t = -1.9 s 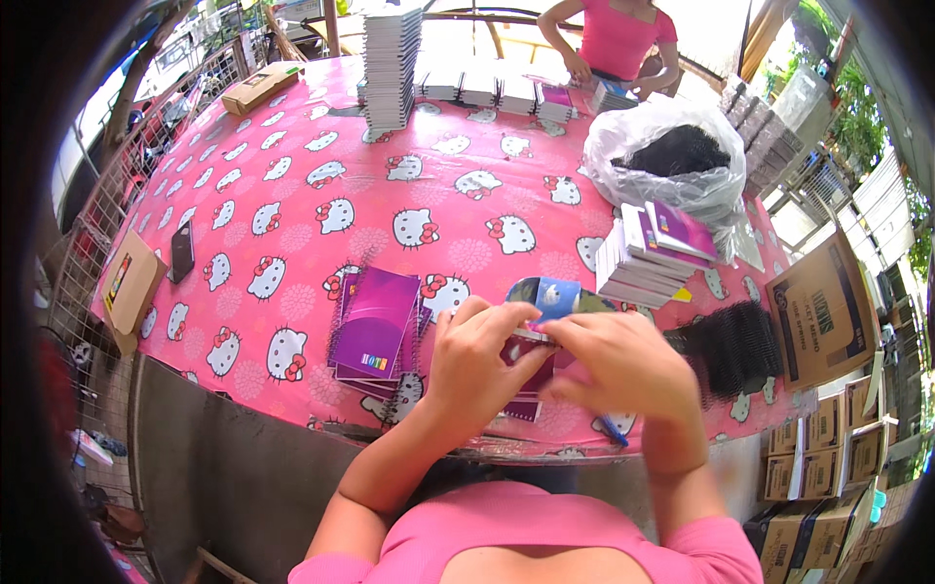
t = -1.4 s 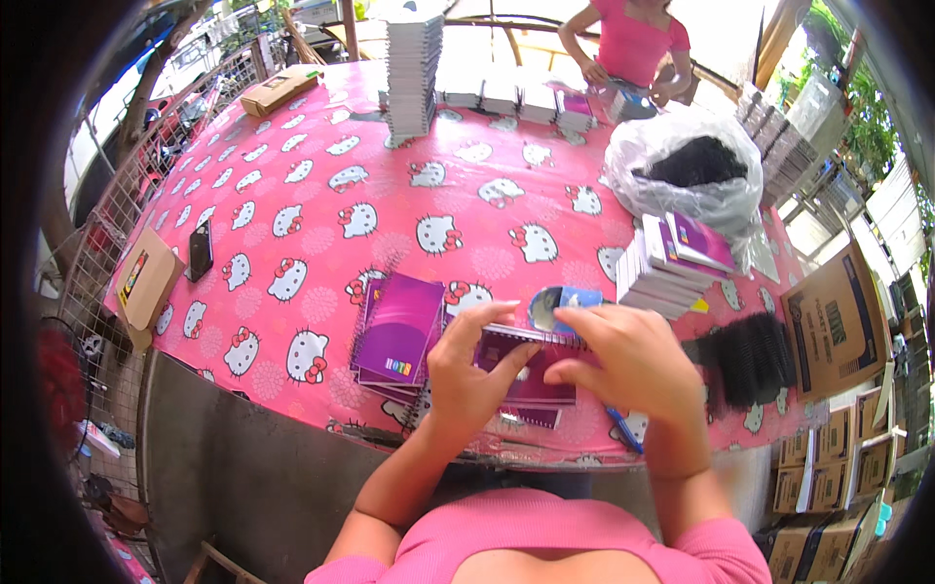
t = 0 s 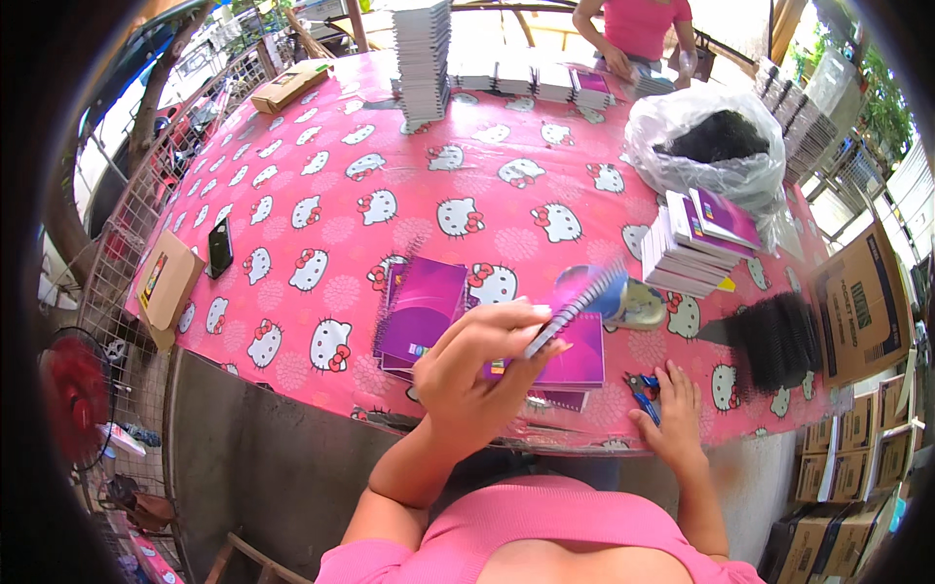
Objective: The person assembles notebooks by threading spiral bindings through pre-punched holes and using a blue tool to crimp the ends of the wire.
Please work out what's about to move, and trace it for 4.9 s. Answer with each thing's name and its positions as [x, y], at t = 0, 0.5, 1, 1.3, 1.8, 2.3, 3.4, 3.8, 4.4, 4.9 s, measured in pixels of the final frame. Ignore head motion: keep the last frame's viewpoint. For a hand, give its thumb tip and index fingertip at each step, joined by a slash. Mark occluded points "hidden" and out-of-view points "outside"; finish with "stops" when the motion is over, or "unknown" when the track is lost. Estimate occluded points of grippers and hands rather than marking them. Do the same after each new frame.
blue slide sandal: [614, 299] [614, 299] [614, 299] [614, 299] [614, 299] [614, 299] [614, 299] [614, 299] [614, 299] [632, 273]
blue-handled pliers: [643, 396] [609, 403] [663, 383] [712, 394] stops
purple notebook: [567, 318] [542, 331] [459, 306] [408, 324] [406, 308] stops
purple notebook: [562, 355] [562, 355] [562, 355] [562, 355] [583, 337] [554, 335] [553, 342] [550, 352] [547, 349] [558, 352]
black spiral coil: [570, 310] [570, 334] [470, 298] [460, 304] [445, 313] stops
black spiral coil: hidden hidden hidden hidden hidden hidden [651, 361] [638, 362] [628, 361] [643, 368]
left hand: [548, 346]/[532, 340] [544, 379]/[549, 366] [430, 318]/[416, 292] [439, 280]/[444, 241] [472, 305]/[442, 245] [579, 343]/[583, 331] [585, 355]/[587, 335] [579, 359]/[577, 315] [577, 358]/[574, 323] [586, 362]/[581, 339]
right hand: [632, 404]/[662, 365] [586, 423]/[604, 376] [636, 400]/[654, 371] [601, 358]/[620, 320] [611, 346]/[636, 330] [640, 338]/[661, 318] [634, 363]/[629, 346] [607, 362]/[618, 342] [596, 356]/[608, 346] [638, 310]/[646, 282]

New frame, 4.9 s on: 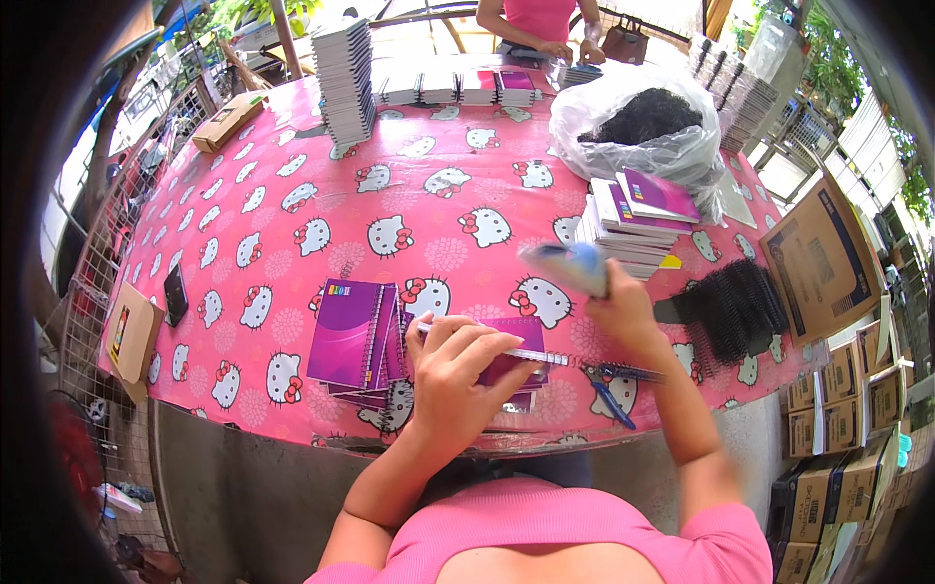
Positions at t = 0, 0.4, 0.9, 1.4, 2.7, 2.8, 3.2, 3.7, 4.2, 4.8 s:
blue slide sandal: [570, 267] [647, 331] [521, 283] [545, 297] stops
blue-handled pliers: [609, 388] [609, 388] [609, 388] [602, 384] [548, 408] [550, 408] [614, 370] [648, 371] stops
purple notebook: [494, 358] [503, 351] [492, 359] [484, 323] [492, 340] [491, 340] [387, 324] [336, 327] stops
purple notebook: [511, 333] [511, 333] [511, 333] [511, 333] [511, 333] [511, 333] [511, 333] [525, 345] [546, 339] [530, 342]
black spiral coil: [584, 364] [546, 354] [519, 348] [525, 321] [527, 346] [526, 345] [355, 290] [306, 322] stops
left hand: [526, 364]/[515, 342] [534, 360]/[518, 321] [455, 346]/[440, 312] [507, 385]/[497, 368] [510, 388]/[506, 377] [510, 390]/[508, 381] [338, 340]/[323, 353] [340, 337]/[290, 312] [517, 350]/[513, 333] [524, 361]/[512, 341]
right hand: [583, 303]/[589, 274] [591, 331]/[577, 282] [547, 294]/[538, 263] [595, 387]/[614, 347] [542, 430]/[552, 389] [545, 432]/[543, 404] [598, 390]/[611, 362] [558, 341]/[578, 316] [571, 344]/[589, 325] [642, 331]/[641, 305]

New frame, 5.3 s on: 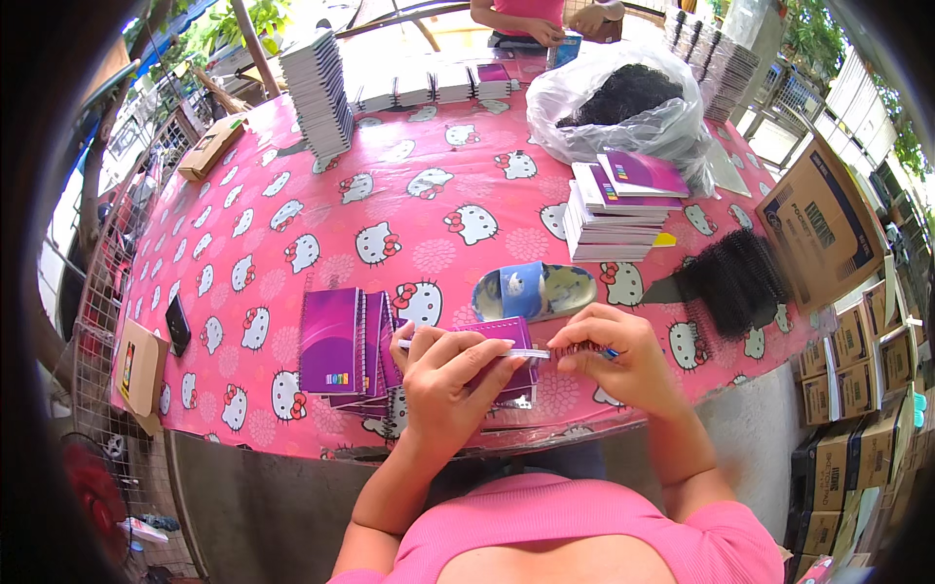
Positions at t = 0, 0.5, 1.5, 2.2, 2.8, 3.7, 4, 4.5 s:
blue slide sandal: [535, 292] [535, 292] [531, 282] [646, 287] [533, 287] stops
blue-handled pliers: [608, 355] [608, 355] [608, 355] [608, 355] [608, 355] [520, 422] [612, 367] [619, 366]
purple notebook: [475, 358] [469, 359] [482, 365] [476, 360] [485, 336] [480, 342] [310, 360] [332, 345]
purple notebook: [505, 334] [505, 334] [505, 334] [505, 334] [505, 334] [505, 334] [505, 334] [551, 321]
black spiral coil: [581, 350] [561, 351] [583, 357] [539, 345] [492, 329] [512, 345] [314, 353] [333, 350]
left hand: [515, 362]/[503, 348] [517, 361]/[505, 347] [517, 368]/[494, 345] [489, 352]/[463, 321] [455, 351]/[440, 329] [485, 387]/[490, 382] [282, 345]/[254, 320] [399, 324]/[339, 248]
right hand: [558, 364]/[555, 346] [533, 362]/[544, 335] [564, 303]/[565, 278] [562, 305]/[555, 273] [589, 324]/[593, 283] [546, 417]/[535, 412] [607, 369]/[627, 341] [570, 340]/[583, 320]

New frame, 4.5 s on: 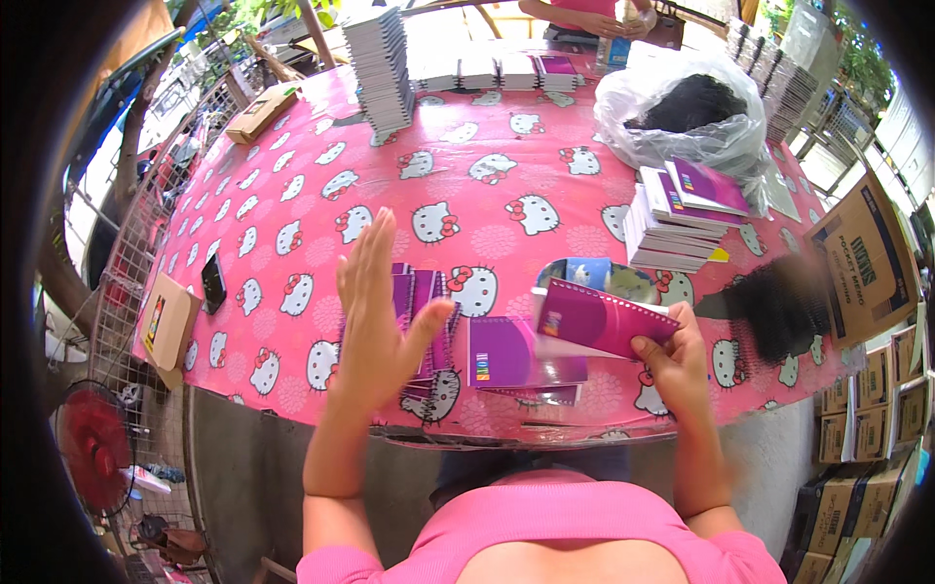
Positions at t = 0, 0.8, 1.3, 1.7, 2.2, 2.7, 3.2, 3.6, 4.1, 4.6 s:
blue slide sandal: [596, 280] [596, 280] [596, 280] [596, 280] [596, 280] [596, 280] [596, 280] [593, 273] [707, 330] [559, 286]
blue-handled pliers: [667, 374] [699, 375] stops
purple notebook: [603, 321] [525, 343] [534, 351] [529, 351] [531, 351] [535, 351] [528, 354] [536, 355] [544, 352] [533, 358]
black spiral coil: [385, 329] [405, 328] stops
black spiral coil: hidden hidden [732, 315] [634, 345] [624, 355] [619, 349] [612, 356] [630, 362] [596, 353] [565, 345]
left hand: [454, 309]/[399, 224] [547, 351]/[545, 333] [563, 357]/[553, 338] [565, 356]/[558, 337] [565, 356]/[557, 335] [564, 358]/[558, 343] [564, 361]/[558, 346] [570, 363]/[561, 340] [578, 357]/[561, 325] [505, 348]/[492, 316]
right hand: [618, 342]/[634, 324] [651, 317]/[672, 295] [727, 302]/[738, 300] [630, 354]/[626, 323] [614, 357]/[598, 338] [590, 356]/[600, 336] [584, 355]/[596, 349] [629, 295]/[632, 276] [638, 331]/[630, 285] [578, 312]/[572, 281]

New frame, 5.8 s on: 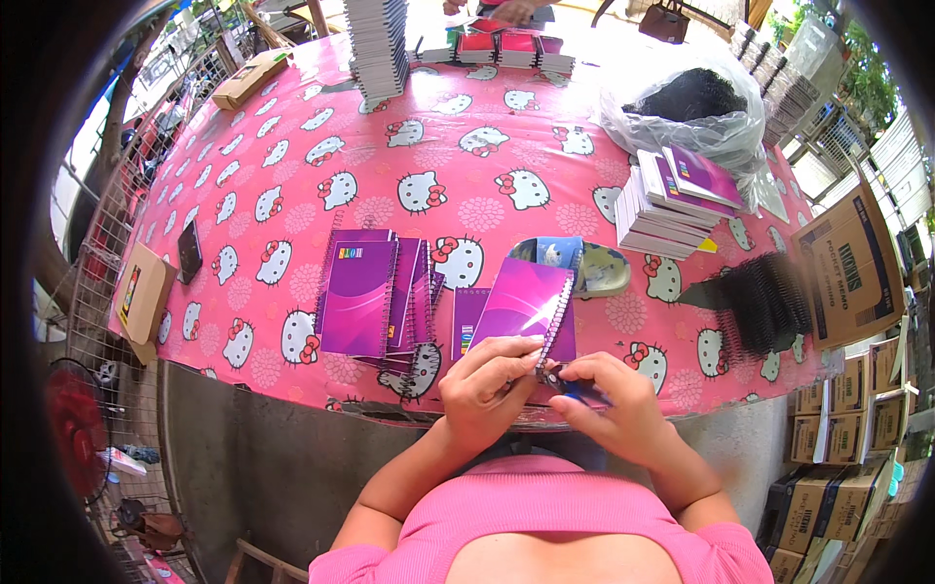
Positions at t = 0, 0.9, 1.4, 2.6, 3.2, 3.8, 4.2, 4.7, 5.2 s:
blue slide sandal: [573, 266] [573, 266] [573, 266] [573, 266] [573, 266] [573, 266] [573, 266] [608, 285] [637, 273]
blue-handled pliers: [573, 385] [643, 371] stops
purple notebook: [523, 311] [359, 287] stops
purple notebook: [470, 318] [543, 321] [557, 320] [517, 333] [518, 336] [521, 330] [528, 336] [527, 331] [522, 342]
black spiral coil: [558, 314] [326, 278] stops
black spiral coil: hidden hidden hidden [626, 332] [609, 338] [605, 340] [629, 350] [609, 345] [587, 332]
left hand: [536, 367]/[535, 357] [325, 313]/[305, 306] [481, 330]/[402, 265] [559, 343]/[553, 324] [561, 343]/[559, 322] [560, 342]/[564, 325] [565, 352]/[565, 320] [558, 343]/[544, 318] [502, 325]/[484, 298]
right hand: [559, 399]/[565, 372] [566, 312]/[592, 290] [580, 325]/[606, 308] [610, 343]/[614, 317] [583, 344]/[597, 319] [580, 339]/[592, 331] [615, 274]/[616, 255] [642, 279]/[630, 284] [599, 288]/[592, 258]

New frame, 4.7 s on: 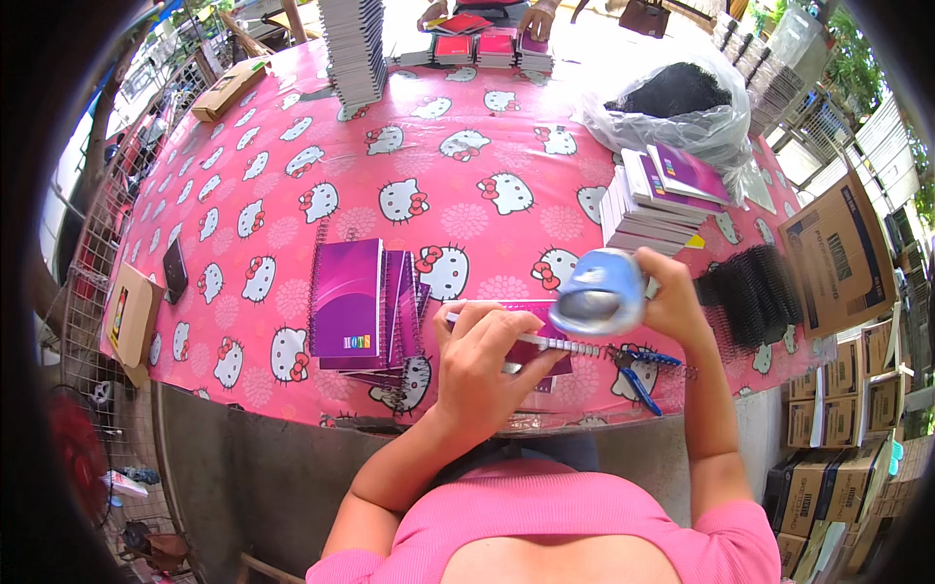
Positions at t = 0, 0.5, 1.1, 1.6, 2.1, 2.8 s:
blue slide sandal: [599, 292] [629, 283] [532, 262] [546, 265] stops
blue-handled pliers: [637, 371] [637, 371] [637, 371] [626, 388] [574, 415] hidden
purple notebook: [519, 340] [512, 351] [524, 342] [518, 326] [526, 327] [347, 303]
black spiral coil: [602, 352] [579, 339] [541, 322] [551, 327] [561, 325] [380, 294]
left hand: [550, 351]/[535, 328] [493, 336]/[474, 309] [485, 345]/[471, 316] [533, 375]/[535, 361] [525, 371]/[534, 366] [361, 247]/[332, 194]
right hand: [634, 283]/[621, 288] [589, 293]/[582, 263] [585, 289]/[590, 247] [607, 407]/[621, 368] [579, 415]/[559, 399] [408, 251]/[429, 259]

